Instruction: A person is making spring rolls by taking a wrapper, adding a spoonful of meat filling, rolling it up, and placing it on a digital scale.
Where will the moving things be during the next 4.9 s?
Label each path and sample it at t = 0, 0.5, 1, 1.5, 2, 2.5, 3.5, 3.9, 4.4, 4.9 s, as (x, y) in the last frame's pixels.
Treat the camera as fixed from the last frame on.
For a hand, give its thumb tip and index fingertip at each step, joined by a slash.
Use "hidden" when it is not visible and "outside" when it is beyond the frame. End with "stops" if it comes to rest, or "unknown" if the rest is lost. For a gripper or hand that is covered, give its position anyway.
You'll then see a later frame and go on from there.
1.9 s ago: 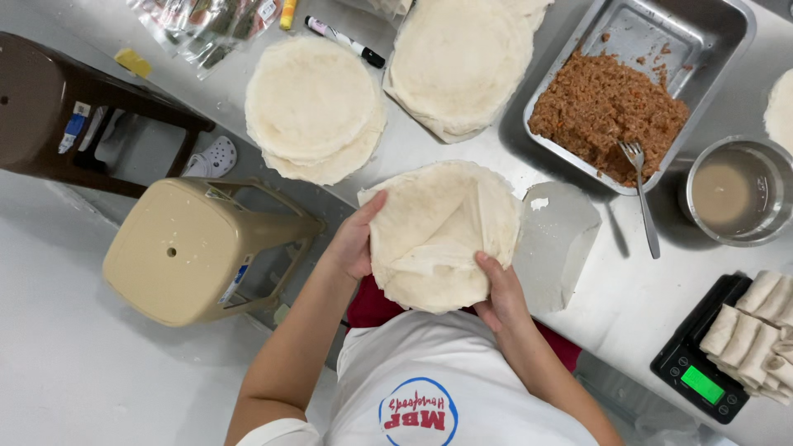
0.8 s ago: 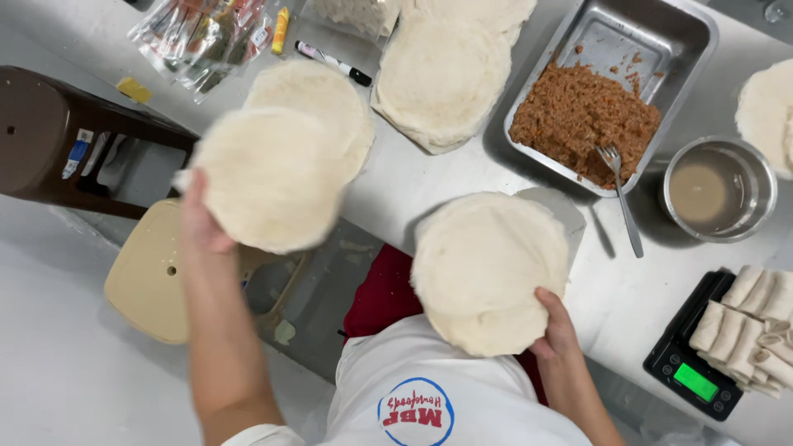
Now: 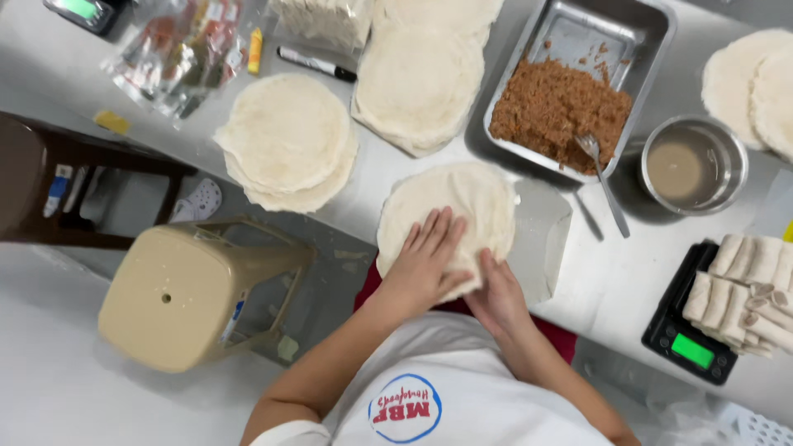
stack of round wrappers: (446, 229) (446, 232) (454, 249) (468, 237) (461, 227) (462, 228) (459, 235) (461, 269) (477, 262) (467, 232)
round pale wrapper: (446, 223) (440, 220) (341, 190) (266, 113) (288, 143) (288, 143) (288, 143) (288, 143) hidden hidden
round pale wrapper: hidden hidden hidden hidden (464, 225) (466, 225) (463, 225) (435, 228) (294, 134) (286, 141)
left hand: (474, 282)/(464, 228) (439, 245)/(452, 228) (276, 163)/(310, 166) (190, 98)/(201, 99) (492, 295)/(487, 233) (488, 284)/(486, 239) (477, 261)/(478, 256) (422, 199)/(421, 216) (251, 97)/(241, 112) (489, 289)/(496, 250)
right hand: (487, 250)/(474, 237) (482, 259)/(470, 237) (490, 278)/(488, 250) (498, 256)/(497, 242) (515, 253)/(479, 232) (521, 255)/(482, 232) (459, 276)/(483, 243) (467, 293)/(477, 261) (517, 320)/(509, 269) (501, 269)/(468, 256)

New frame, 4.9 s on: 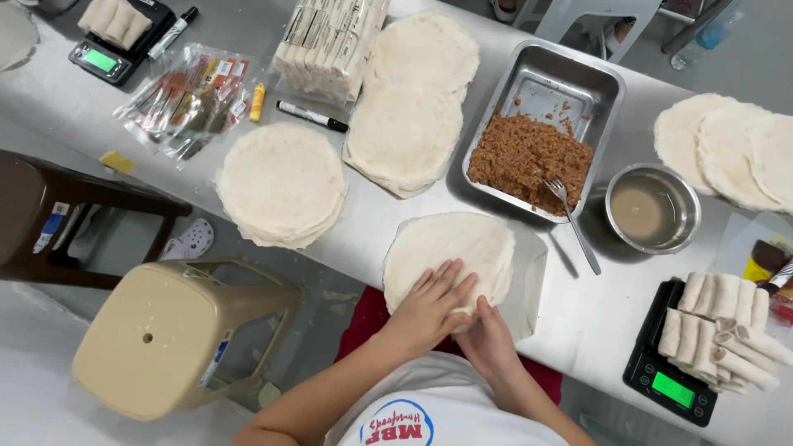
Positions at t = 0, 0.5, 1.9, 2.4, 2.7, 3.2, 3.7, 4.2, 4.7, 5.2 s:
stack of round wrappers: (449, 266) (446, 273) (446, 284) (442, 271) (433, 269) (430, 263) (422, 288) (433, 292) (468, 286) (440, 259)
round pale wrapper: (449, 263) (447, 250) (305, 192) (305, 192) (305, 192) (305, 192) (305, 192) (305, 192) (305, 192) hidden
round pale wrapper: hidden hidden hidden (435, 255) (433, 254) (432, 258) (421, 277) (393, 264) (210, 231) (269, 160)
left hand: (470, 322)/(476, 284) (442, 277)/(445, 298) (371, 248)/(351, 209) (431, 277)/(455, 266) (440, 271)/(456, 264) (477, 308)/(453, 250) (443, 310)/(461, 298) (345, 242)/(378, 237) (139, 255)/(166, 212) (233, 192)/(257, 170)
right hand: (481, 302)/(450, 290) (480, 306)/(464, 280) (492, 324)/(458, 287) (489, 288)/(472, 269) (454, 300)/(468, 273) (448, 306)/(458, 279) (454, 304)/(456, 285) (471, 308)/(454, 288) (516, 307)/(492, 294) (476, 278)/(472, 259)

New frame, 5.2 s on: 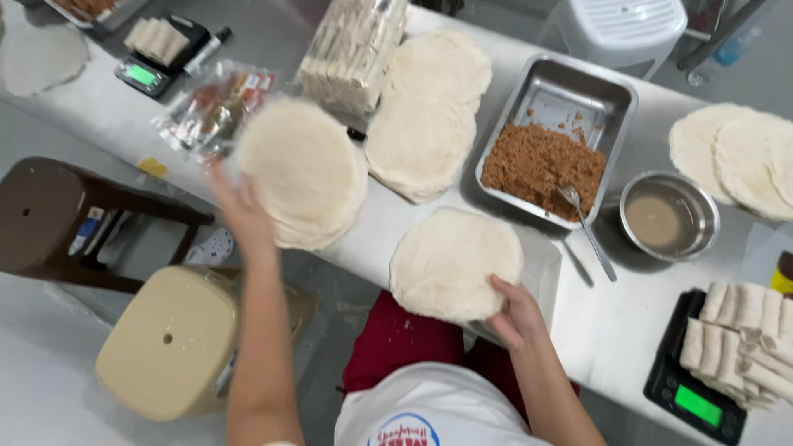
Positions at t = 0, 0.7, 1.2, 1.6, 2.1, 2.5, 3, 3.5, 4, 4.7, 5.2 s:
stack of round wrappers: (456, 265) (456, 260) (482, 287) (494, 295) (303, 169) stops
round pale wrapper: (295, 164) (307, 175) (307, 175) (307, 175) hidden hidden hidden hidden hidden hidden hidden
round pale wrapper: hidden (453, 244) (420, 264) (196, 241) (218, 237) (470, 275) (472, 267) (476, 275) (472, 272) (466, 284) (468, 285)
left hand: (261, 191)/(283, 172) (471, 268)/(485, 264) (378, 229)/(415, 238) (95, 263)/(137, 218) (206, 294)/(217, 263) (485, 281)/(500, 283) (486, 312)/(493, 293) (477, 289)/(481, 302) (461, 280)/(468, 272) (449, 287)/(441, 285) (458, 284)/(475, 258)
right hand: (492, 282)/(489, 264) (477, 290)/(498, 259) (514, 317)/(499, 285) (534, 317)/(536, 282) (386, 244)/(392, 195) (487, 317)/(487, 295) (494, 310)/(503, 288) (497, 322)/(517, 294) (507, 310)/(511, 286) (498, 303)/(509, 285) (507, 286)/(501, 265)

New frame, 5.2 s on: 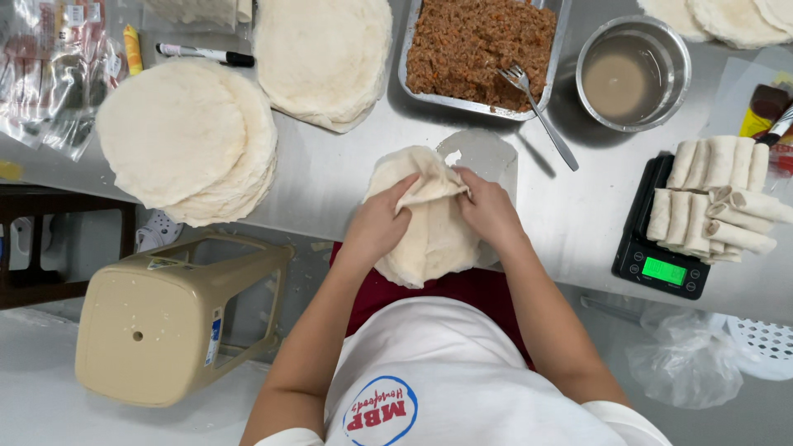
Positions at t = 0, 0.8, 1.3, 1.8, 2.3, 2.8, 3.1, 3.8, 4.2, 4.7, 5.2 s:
thin translucent wrapper with a hole: (486, 159) (486, 159) (486, 159) (486, 159) (486, 159) (486, 159) (486, 159) (486, 159) (498, 178) (508, 233) (493, 180)
round pale wrapper: (419, 213) (412, 216) (339, 208) (308, 205) (258, 238) (104, 216) (162, 121) hidden hidden hidden hidden
round pale wrapper: hidden (449, 214) (441, 208) (439, 203) (483, 207) (426, 186) (434, 189) (190, 140) stops
left hand: (405, 218)/(419, 182) (398, 194)/(397, 199) (297, 209)/(302, 203) (251, 213)/(253, 203) (203, 249)/(201, 228) outside/(3, 210) (73, 153)/(52, 135) (220, 221)/(213, 212) (471, 184)/(460, 171) (475, 232)/(473, 206) (430, 208)/(436, 183)
right hand: (462, 202)/(452, 180) (451, 190)/(456, 178) (474, 194)/(475, 186) (491, 190)/(494, 181) (488, 232)/(477, 205) (452, 198)/(456, 172) (461, 196)/(461, 183) (369, 173)/(360, 140) (512, 206)/(527, 184) (483, 213)/(480, 183) (538, 191)/(535, 192)

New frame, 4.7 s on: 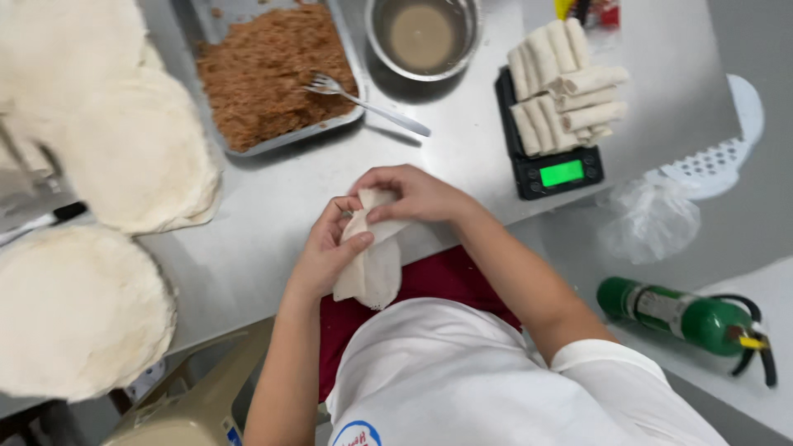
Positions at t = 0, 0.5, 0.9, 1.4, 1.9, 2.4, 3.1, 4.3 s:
metal fork: (369, 107) (369, 107) (369, 107) (369, 107) (369, 107) (369, 107) (369, 107) (337, 109)
thin translucent wrapper with a hole: (373, 251) (330, 215) (346, 234) (329, 251) (317, 207) (340, 254) (349, 290) (344, 215)
left hand: (373, 245)/(362, 220) (314, 252)/(303, 229) (308, 240)/(279, 226) (268, 256)/(265, 237) (360, 258)/(341, 232) (348, 238)/(331, 178) (320, 289)/(323, 281) (264, 219)/(255, 198)
right hand: (366, 227)/(350, 200) (396, 185)/(392, 189) (390, 193)/(396, 166) (393, 203)/(389, 170) (377, 218)/(374, 175) (362, 242)/(345, 200) (393, 302)/(403, 285) (377, 111)/(352, 115)

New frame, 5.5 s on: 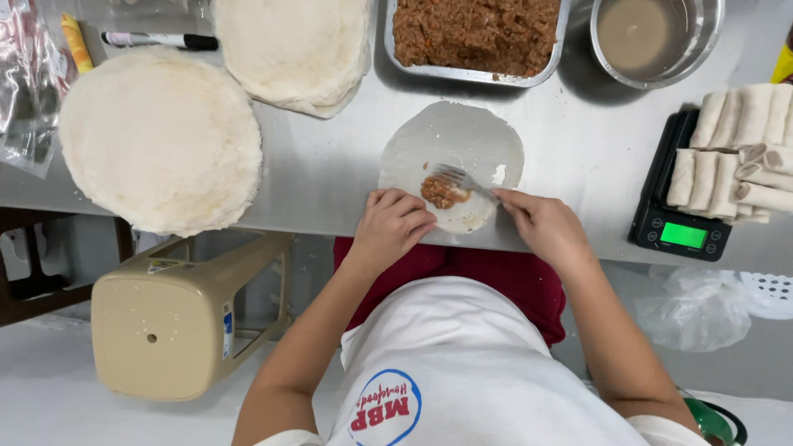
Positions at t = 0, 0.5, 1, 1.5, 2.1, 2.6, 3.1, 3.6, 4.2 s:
metal fork: (486, 191) (541, 98) (567, 103) stops
thin translucent wrapper with a hole: (451, 166) (447, 187) (453, 166) (449, 176) (463, 166) (449, 162) (454, 160) (448, 207) (450, 204)
left hand: (435, 232)/(430, 229) (441, 249)/(431, 247) (440, 203)/(439, 187) (410, 204)/(406, 195) (445, 206)/(457, 203) (441, 197)/(455, 149) (449, 201)/(462, 194) (451, 248)/(458, 236) (449, 242)/(453, 224)
right hand: (511, 214)/(495, 202) (575, 146)/(563, 113) (456, 206)/(443, 187) (454, 209)/(450, 200) (465, 206)/(455, 180) (452, 210)/(454, 170) (596, 98)/(625, 68) (467, 270)/(452, 203) (460, 250)/(460, 236)

